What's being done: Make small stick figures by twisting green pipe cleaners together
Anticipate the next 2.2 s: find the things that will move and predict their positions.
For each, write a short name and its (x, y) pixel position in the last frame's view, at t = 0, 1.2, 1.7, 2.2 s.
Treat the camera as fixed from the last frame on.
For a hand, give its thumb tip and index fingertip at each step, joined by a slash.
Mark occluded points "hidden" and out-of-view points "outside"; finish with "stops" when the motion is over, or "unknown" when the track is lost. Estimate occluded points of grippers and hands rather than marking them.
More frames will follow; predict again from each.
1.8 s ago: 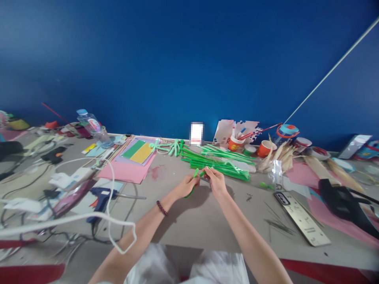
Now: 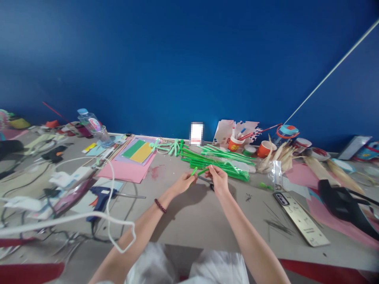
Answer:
left hand: (197, 175)/(192, 184) (199, 176)/(194, 185) (199, 174)/(193, 186) (202, 180)/(201, 170)

